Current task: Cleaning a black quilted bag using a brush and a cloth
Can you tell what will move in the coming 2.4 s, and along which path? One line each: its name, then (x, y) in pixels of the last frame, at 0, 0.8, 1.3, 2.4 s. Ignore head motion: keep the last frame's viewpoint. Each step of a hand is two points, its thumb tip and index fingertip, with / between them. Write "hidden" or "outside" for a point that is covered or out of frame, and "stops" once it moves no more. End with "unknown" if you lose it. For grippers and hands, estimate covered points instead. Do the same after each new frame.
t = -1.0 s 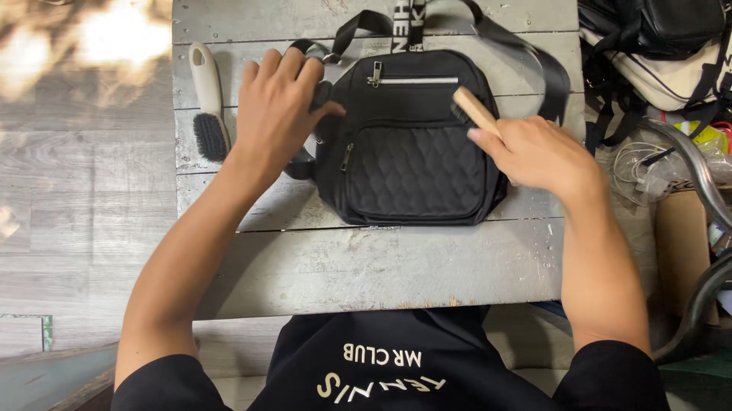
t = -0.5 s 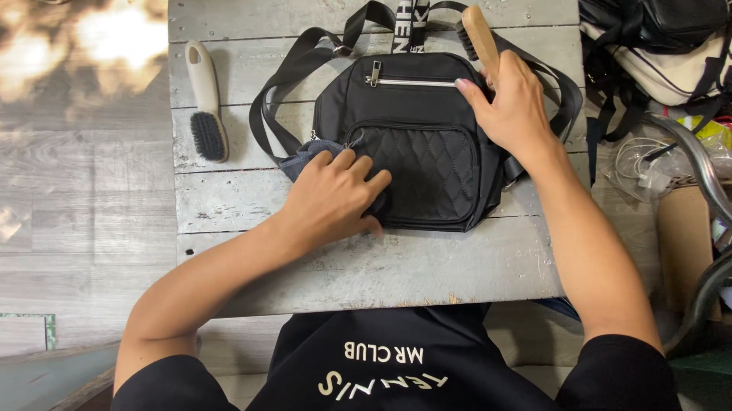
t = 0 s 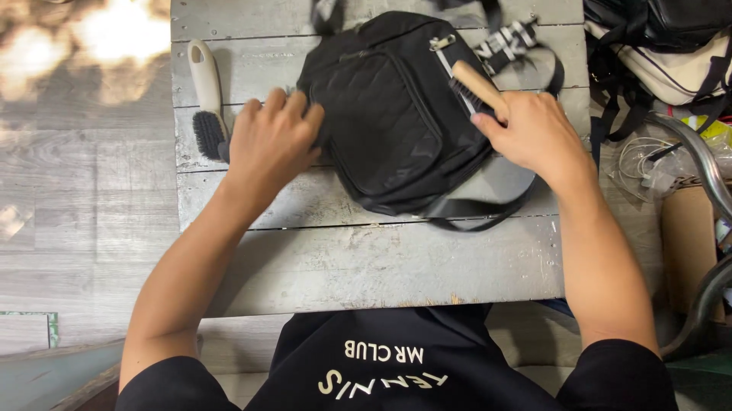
wooden brush with black bristles: (480, 91) (435, 144) (377, 190) (406, 190)
dark blue-gray cloth: (265, 139) (301, 119) stops
left hand: (311, 153)/(311, 120) (349, 114)/(337, 97) (357, 132)/(345, 101) (360, 137)/(348, 105)
right hand: (480, 119)/(507, 132) (438, 167)/(482, 164) (391, 194)/(375, 170) (423, 195)/(405, 177)

